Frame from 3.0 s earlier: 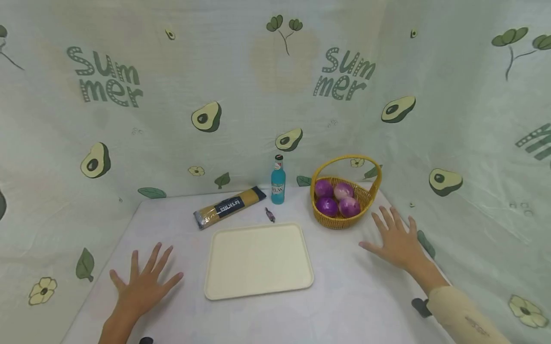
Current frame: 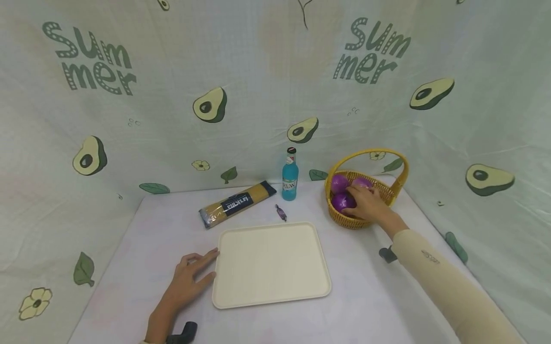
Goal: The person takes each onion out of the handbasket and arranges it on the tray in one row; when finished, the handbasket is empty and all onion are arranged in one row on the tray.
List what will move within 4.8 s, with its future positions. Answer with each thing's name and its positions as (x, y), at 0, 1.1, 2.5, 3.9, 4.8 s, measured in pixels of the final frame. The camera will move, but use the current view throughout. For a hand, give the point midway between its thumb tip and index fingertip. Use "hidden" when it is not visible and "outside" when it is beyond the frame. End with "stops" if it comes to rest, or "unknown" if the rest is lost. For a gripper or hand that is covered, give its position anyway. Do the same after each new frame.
dark purple onion: (343, 202) (344, 199) (353, 198) (339, 204) (324, 210)
right hand: (349, 201) (348, 200) (356, 199) (345, 207) (327, 213)

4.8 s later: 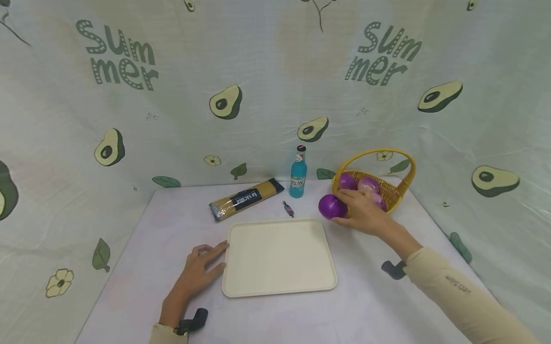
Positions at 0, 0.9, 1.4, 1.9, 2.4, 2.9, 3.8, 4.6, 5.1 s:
dark purple onion: (332, 206) (315, 210) (306, 212) (297, 215) (290, 218) (284, 220) (268, 224) (256, 227) (247, 228)
right hand: (335, 209) (317, 214) (308, 217) (300, 219) (292, 223) (285, 224) (269, 229) (256, 231) (246, 231)

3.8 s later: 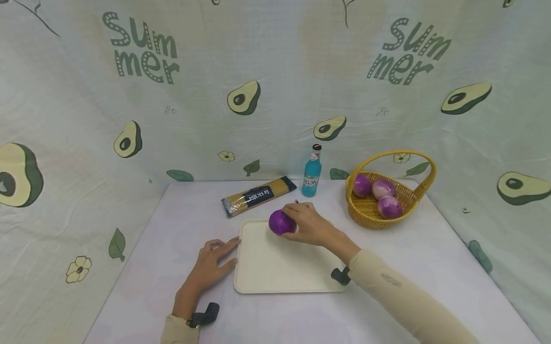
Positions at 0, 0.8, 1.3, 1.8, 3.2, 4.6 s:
dark purple onion: (282, 223) (270, 225) (260, 225) (257, 226) stops
right hand: (283, 228) (270, 229) (260, 228) (256, 229) (258, 226) (319, 222)

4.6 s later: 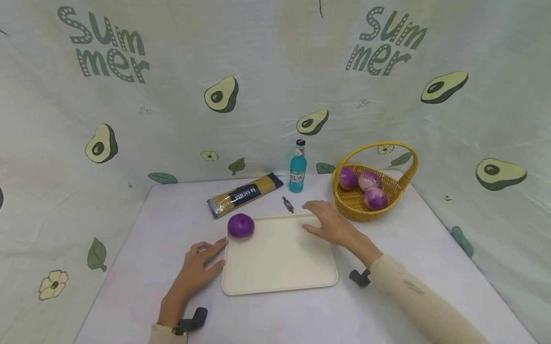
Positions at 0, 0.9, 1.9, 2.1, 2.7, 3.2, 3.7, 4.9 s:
right hand: (304, 219) (339, 208) (368, 199) (372, 197) (378, 194) (379, 194) (376, 195) (372, 192)

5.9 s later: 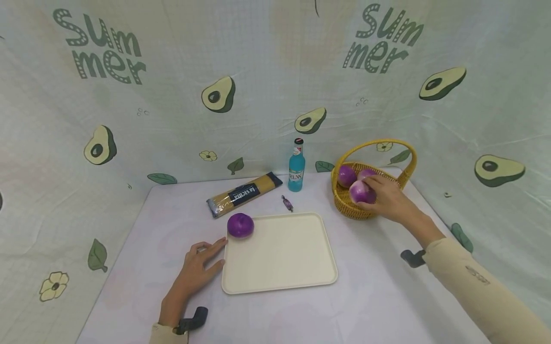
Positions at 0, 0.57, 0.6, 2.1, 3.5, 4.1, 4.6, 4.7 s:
pale purple and white onion: (362, 193) (354, 195) (353, 195) (330, 205) (310, 212) (302, 214) (291, 216) (290, 216)
right hand: (365, 194) (357, 197) (356, 197) (332, 207) (310, 216) (302, 217) (291, 219) (290, 220)

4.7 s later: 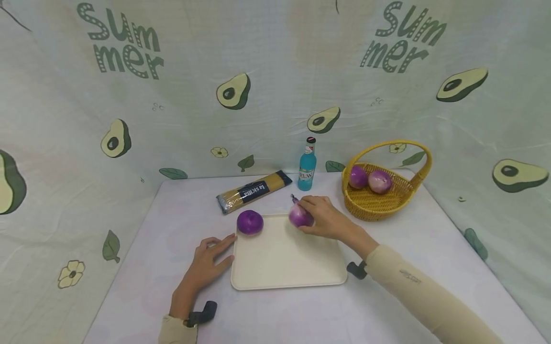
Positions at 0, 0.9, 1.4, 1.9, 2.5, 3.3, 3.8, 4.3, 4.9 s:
pale purple and white onion: (301, 215) (288, 218) (284, 219) (280, 219) stops
right hand: (301, 219) (287, 222) (282, 223) (278, 223) (276, 221) (282, 219) (301, 216) (320, 214) (338, 211)

